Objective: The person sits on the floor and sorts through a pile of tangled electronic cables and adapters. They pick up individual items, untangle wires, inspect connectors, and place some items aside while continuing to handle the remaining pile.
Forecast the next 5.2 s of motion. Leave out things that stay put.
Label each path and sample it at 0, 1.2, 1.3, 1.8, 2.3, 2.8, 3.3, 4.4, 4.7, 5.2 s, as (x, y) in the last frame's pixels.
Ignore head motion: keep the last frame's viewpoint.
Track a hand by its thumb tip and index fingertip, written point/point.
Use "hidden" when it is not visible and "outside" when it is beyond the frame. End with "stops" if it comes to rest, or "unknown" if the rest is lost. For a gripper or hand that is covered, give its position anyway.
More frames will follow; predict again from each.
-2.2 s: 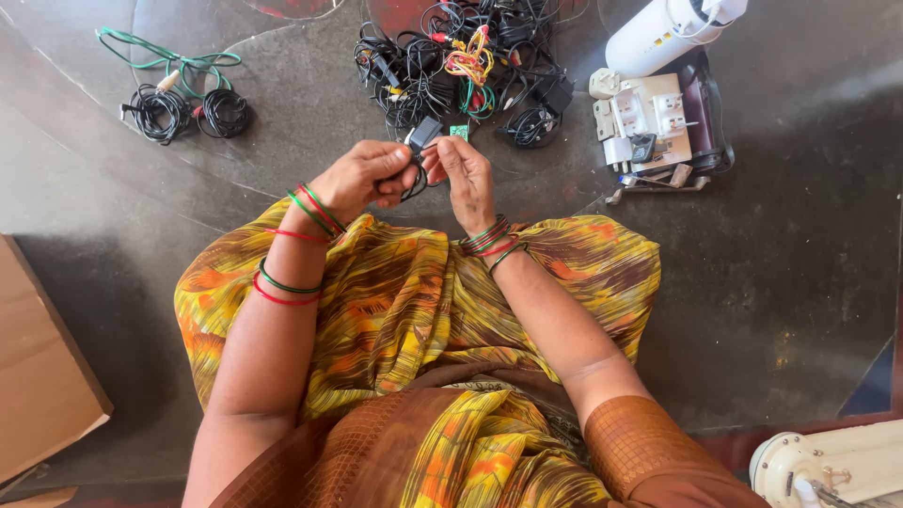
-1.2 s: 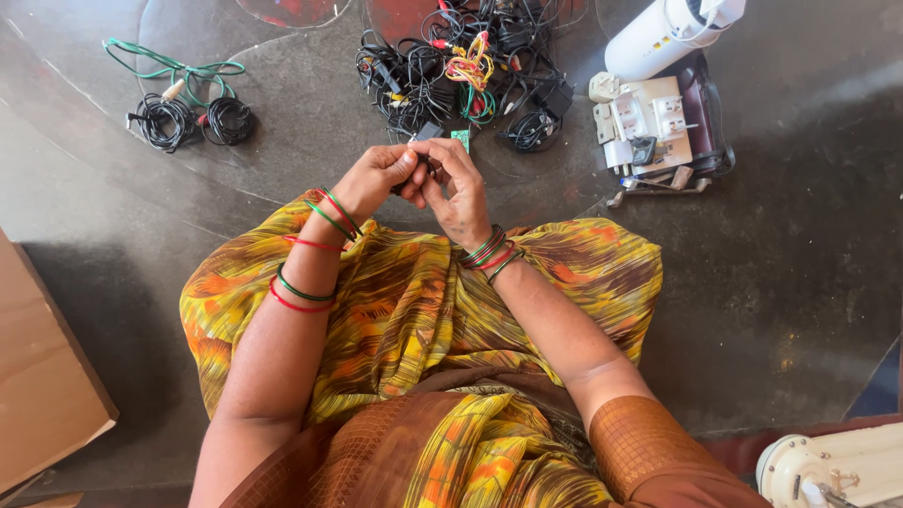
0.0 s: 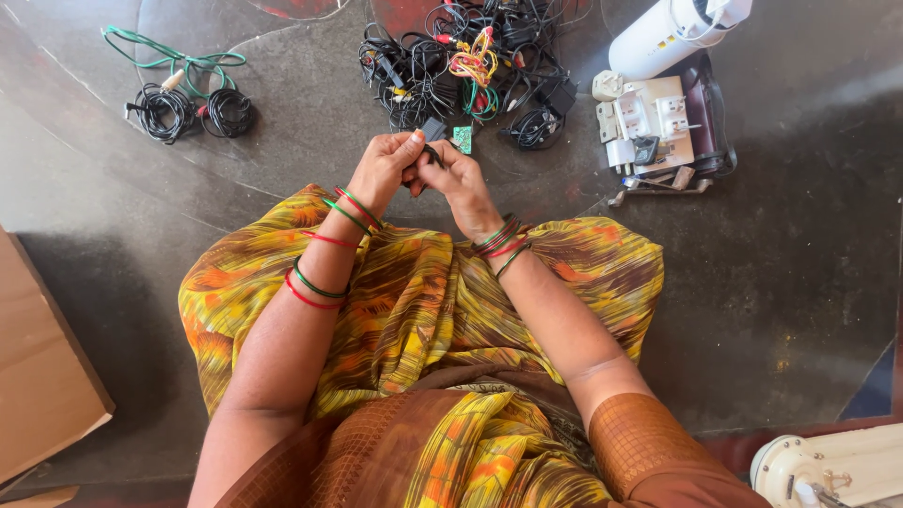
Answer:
left hand: (420, 131)/(421, 166) (413, 130)/(412, 163) (416, 136)/(409, 164) (410, 129)/(409, 162) (409, 125)/(412, 160) (424, 131)/(427, 165) (412, 128)/(420, 161) (403, 113)/(404, 150) (407, 119)/(399, 149) (412, 122)/(409, 156)
right hand: (427, 166)/(420, 166) (450, 151)/(440, 141) (446, 153)/(438, 146) (432, 162)/(430, 155) (442, 159)/(437, 142) (451, 158)/(444, 140) (421, 170)/(436, 136) (434, 151)/(439, 150) (448, 150)/(447, 145) (456, 149)/(449, 149)

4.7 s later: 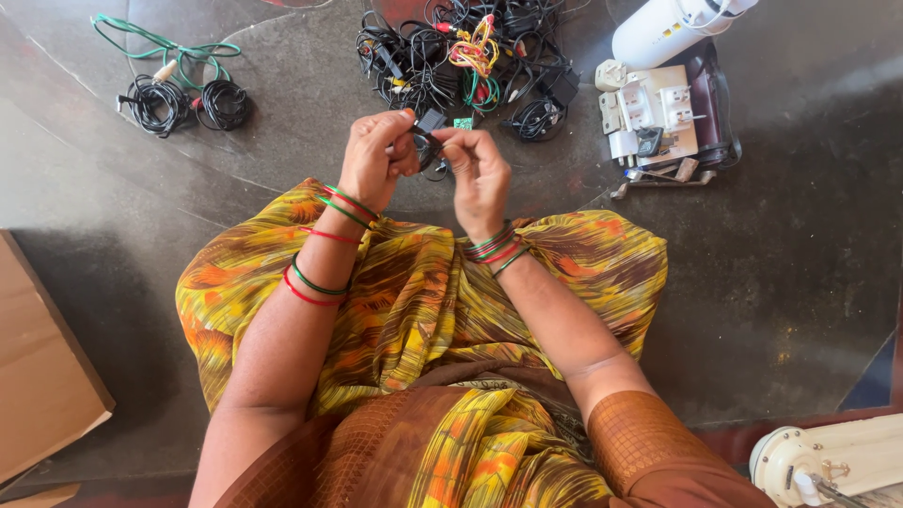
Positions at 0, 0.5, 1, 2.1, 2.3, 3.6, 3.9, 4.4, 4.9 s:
small coiled black cable: (425, 148) (425, 149) (416, 162) (415, 147) (412, 146) (175, 77) stops
left hand: (403, 115)/(395, 145) (408, 118)/(406, 152) (422, 130)/(424, 144) (403, 133)/(397, 116) (397, 135)/(397, 102) (161, 83)/(131, 69) (187, 76)/(168, 55) (279, 68)/(282, 59) (288, 72)/(292, 63)
right hand: (445, 146)/(444, 141) (453, 145)/(446, 146) (428, 176)/(416, 163) (417, 167)/(414, 152) (410, 168)/(410, 154) (457, 137)/(455, 114) (493, 116)/(494, 97) (460, 173)/(446, 146) (449, 126)/(448, 109)

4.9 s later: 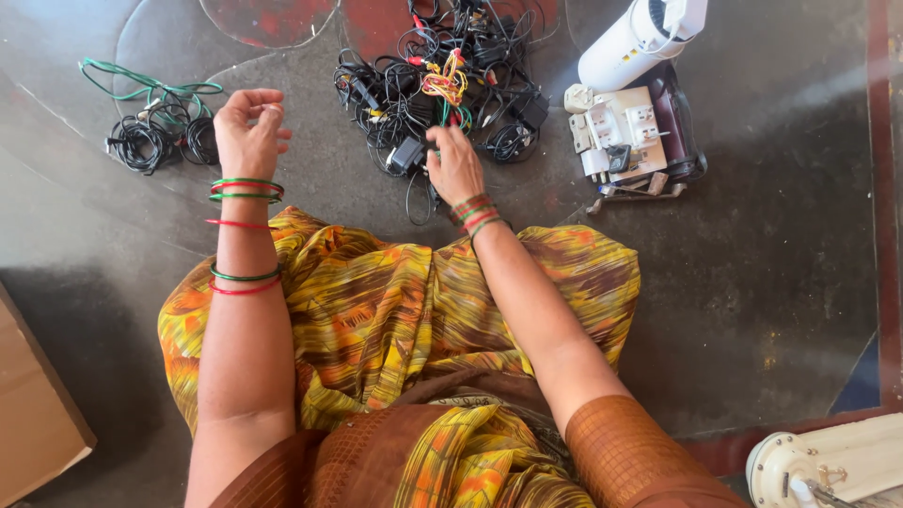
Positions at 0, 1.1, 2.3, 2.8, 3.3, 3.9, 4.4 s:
black plug adapter with thin cord: (405, 155) (520, 231) (429, 251) (403, 236) stops
left hand: (274, 108)/(278, 100) (361, 186)/(361, 176) (419, 212)/(413, 206) (379, 178)/(386, 166) (381, 180)/(382, 168) (381, 183)/(372, 170) (383, 181)/(384, 177)
right hand: (431, 153)/(430, 136) (595, 102)/(572, 102) (474, 128)/(468, 142) (431, 149)/(422, 148) (405, 176)/(404, 169) (438, 151)/(428, 149) (428, 144)/(422, 151)

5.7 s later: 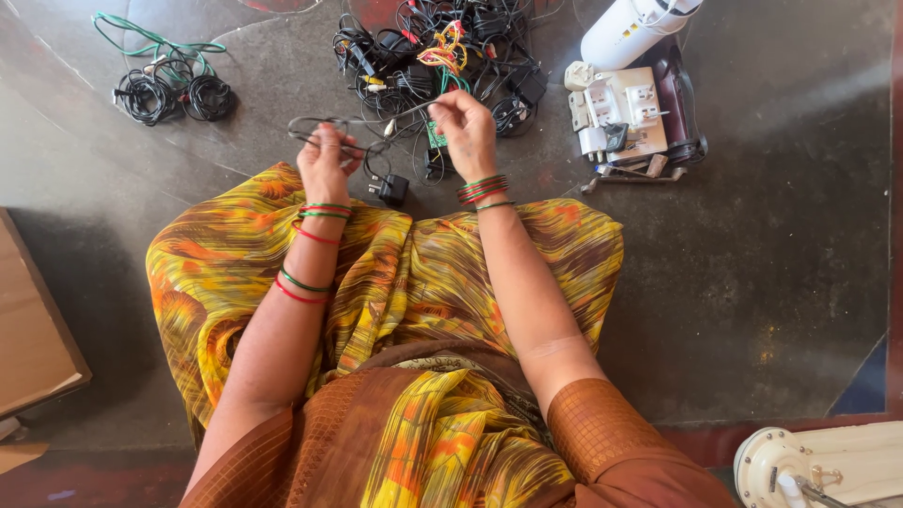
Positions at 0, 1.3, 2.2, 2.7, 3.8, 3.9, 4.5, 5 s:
black plug adapter with thin cord: (392, 189) (392, 191) (392, 192) (391, 193) (397, 196) (394, 194) (343, 154) (337, 150)
left hand: (325, 125)/(341, 136) (345, 133)/(350, 122) (255, 116)/(235, 88) (328, 131)/(296, 95) (404, 177)/(403, 171) (394, 165)/(394, 165) (300, 123)/(313, 126) (285, 118)/(299, 119)
right hand: (431, 106)/(433, 108) (461, 100)/(450, 104) (570, 74)/(547, 46) (564, 73)/(522, 53) (582, 73)/(538, 48) (614, 76)/(574, 45) (757, 112)/(743, 65) (643, 90)/(621, 94)

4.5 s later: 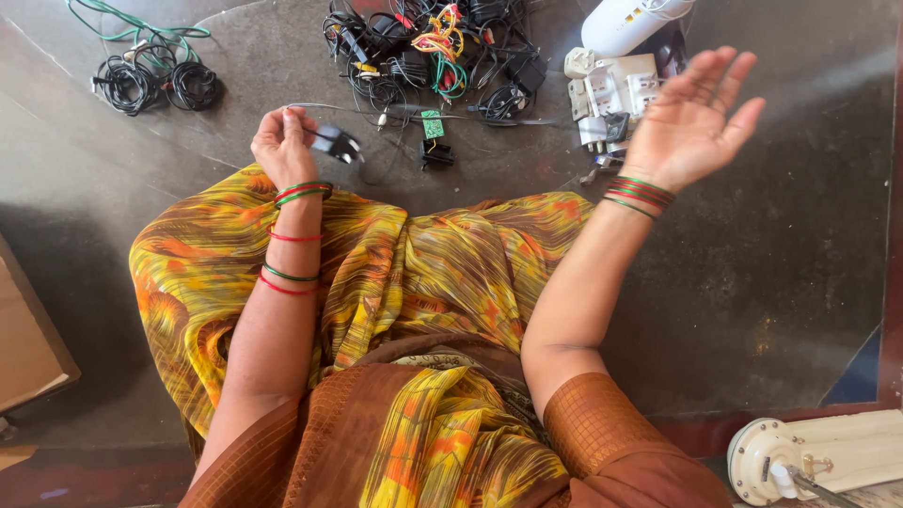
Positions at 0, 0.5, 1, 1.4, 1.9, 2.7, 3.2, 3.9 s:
black plug adapter with thin cord: (334, 143) (328, 139) (297, 145) (264, 148) (252, 150) (295, 125) (374, 150) (390, 116)
left hand: (289, 109)/(303, 112) (273, 104)/(287, 105) (245, 116)/(259, 116) (209, 130)/(220, 122) (198, 133)/(210, 127) (255, 102)/(260, 100) (334, 121)/(338, 123) (335, 121)/(351, 98)
right hand: (766, 100)/(754, 50) (649, 76)/(625, 80) (797, 115)/(793, 85) (769, 100)/(764, 63) (833, 156)/(773, 105) (595, 76)/(582, 88) (390, 132)/(386, 118) (403, 137)/(401, 91)

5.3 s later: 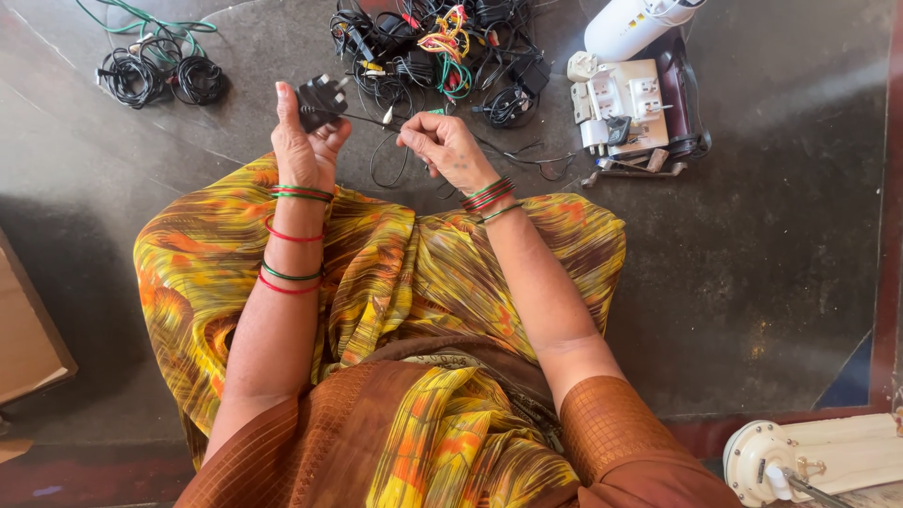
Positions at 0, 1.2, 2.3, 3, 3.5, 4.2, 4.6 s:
black plug adapter with thin cord: (320, 103) (373, 141) (352, 132) (377, 146) (343, 132) (349, 131) (384, 150)
left hand: (277, 87)/(317, 94) (381, 117)/(368, 128) (312, 100)/(367, 119) (370, 114)/(360, 134) (302, 105)/(346, 124) (311, 100)/(360, 127) (368, 113)/(380, 143)
right hand: (405, 135)/(403, 147) (402, 135)/(406, 134) (394, 142)/(398, 139) (399, 140)/(398, 136) (375, 161)/(366, 147) (402, 133)/(401, 130) (407, 133)/(414, 130)

